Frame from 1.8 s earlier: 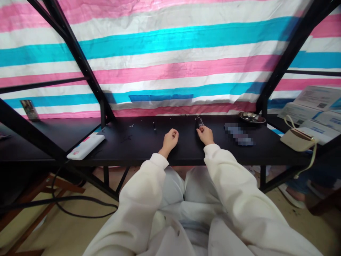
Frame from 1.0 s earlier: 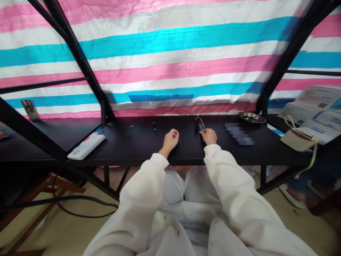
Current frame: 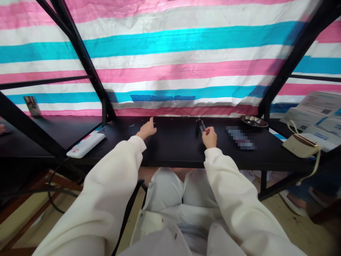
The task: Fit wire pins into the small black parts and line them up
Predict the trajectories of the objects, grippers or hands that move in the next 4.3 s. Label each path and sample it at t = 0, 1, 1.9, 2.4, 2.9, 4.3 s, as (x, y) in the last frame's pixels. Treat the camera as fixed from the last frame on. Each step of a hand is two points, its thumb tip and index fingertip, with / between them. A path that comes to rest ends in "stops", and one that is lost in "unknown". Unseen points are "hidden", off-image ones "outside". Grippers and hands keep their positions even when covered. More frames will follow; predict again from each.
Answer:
small black part with wire pin: (159, 128) (165, 131) (175, 134) (182, 139) (178, 138) hidden
left hand: (156, 128)/(153, 117) (162, 130)/(164, 129) (176, 136)/(176, 134) (182, 138)/(182, 137) (178, 138)/(179, 137) (179, 139)/(181, 139)
right hand: (206, 132)/(205, 130) (207, 131)/(206, 129) (186, 137)/(185, 137) (183, 142)/(182, 141) (199, 134)/(199, 135) (200, 137)/(204, 137)

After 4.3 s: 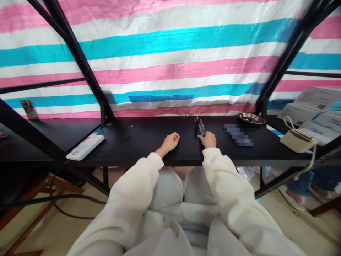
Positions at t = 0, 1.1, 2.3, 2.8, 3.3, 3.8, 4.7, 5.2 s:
small black part with wire pin: hidden (192, 134) (189, 135) (186, 132) (186, 131) (184, 132) (151, 126) (147, 124)
left hand: (178, 139)/(180, 139) (192, 135)/(192, 135) (187, 134)/(188, 135) (184, 134)/(186, 128) (183, 133)/(184, 129) (188, 133)/(186, 135) (153, 131)/(152, 130) (150, 130)/(149, 130)
right hand: (199, 136)/(203, 136) (201, 135)/(202, 136) (191, 137)/(191, 137) (188, 135)/(190, 136) (189, 135)/(190, 136) (189, 136)/(185, 134) (189, 136)/(185, 135) (194, 132)/(192, 130)

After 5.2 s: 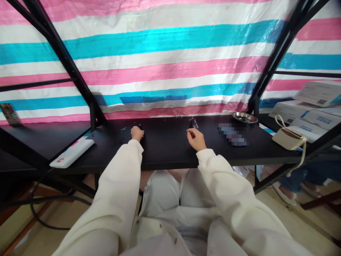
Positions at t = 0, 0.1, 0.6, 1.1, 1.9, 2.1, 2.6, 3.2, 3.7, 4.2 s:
small black part with wire pin: hidden hidden hidden hidden (181, 133) (170, 132) (169, 132) (174, 134) stops
left hand: (144, 132)/(142, 132) (144, 132)/(142, 133) (161, 139)/(161, 135) (188, 136)/(192, 127) (179, 133)/(180, 133) (171, 133)/(171, 132) (169, 133)/(168, 133) (172, 136)/(172, 135) stops
right hand: (189, 133)/(186, 131) (196, 130)/(194, 128) (197, 136)/(199, 135) (196, 135)/(198, 134) (196, 135)/(198, 134) (196, 135)/(197, 134) (187, 137)/(188, 137) (186, 138)/(186, 138) (186, 137)/(185, 138) (181, 137)/(180, 138)

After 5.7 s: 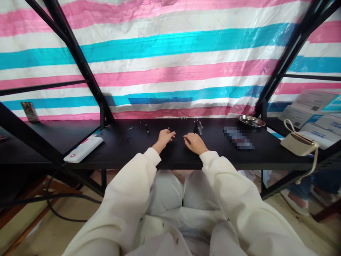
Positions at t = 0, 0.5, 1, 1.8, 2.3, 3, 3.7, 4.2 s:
small black part with wire pin: (169, 130) (153, 128) stops
left hand: (175, 132)/(174, 135) (155, 133)/(153, 132) (154, 131)/(149, 131) (154, 131)/(149, 131) (158, 130)/(155, 132) (194, 137)/(198, 129) (181, 133)/(181, 132) (175, 135)/(175, 134)
right hand: (185, 139)/(183, 138) (186, 139)/(183, 139) (187, 139)/(183, 139) (188, 139)/(185, 139) (201, 134)/(201, 136) (199, 135)/(202, 134) (200, 134)/(202, 134) (195, 136)/(196, 137)

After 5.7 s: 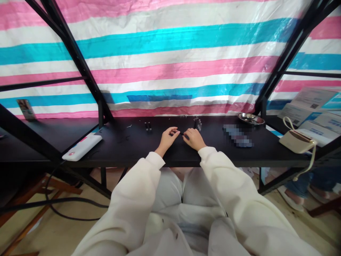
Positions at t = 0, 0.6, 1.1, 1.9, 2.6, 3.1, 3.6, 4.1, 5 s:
small black part with wire pin: (180, 133) (172, 127) (154, 126) stops
small black part with wire pin: hidden hidden hidden hidden hidden (192, 130) (180, 129) stops
left hand: (179, 133)/(178, 129) (175, 129)/(173, 131) (156, 129)/(155, 130) (157, 129)/(153, 129) (193, 133)/(196, 123) (191, 130)/(192, 130) (180, 131)/(180, 129) (177, 134)/(178, 132) (177, 133)/(178, 131)
right hand: (184, 136)/(184, 136) (183, 137)/(182, 135) (185, 136)/(182, 135) (187, 134)/(185, 134) (200, 133)/(203, 131) (198, 131)/(201, 129) (198, 131)/(200, 129) (196, 131)/(196, 131) (190, 132)/(189, 133)

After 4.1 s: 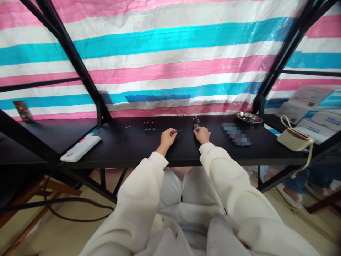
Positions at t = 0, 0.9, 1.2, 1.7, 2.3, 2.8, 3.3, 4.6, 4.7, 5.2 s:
small black part with wire pin: (177, 132) (178, 131) (180, 132) (180, 131) (159, 126) stops
left hand: (176, 133)/(177, 131) (176, 133)/(177, 130) (179, 134)/(180, 132) (181, 132)/(180, 133) (161, 128)/(160, 129) (160, 128)/(157, 129) (159, 129)/(157, 130) (193, 129)/(196, 124) (193, 128)/(195, 126) (184, 127)/(186, 127)
right hand: (195, 131)/(195, 131) (189, 132)/(188, 133) (186, 133)/(186, 134) (182, 134)/(184, 136) (181, 136)/(181, 135) (181, 135)/(181, 135) (186, 131)/(187, 133) (196, 132)/(195, 130) (196, 132)/(195, 130) (193, 131)/(195, 127)

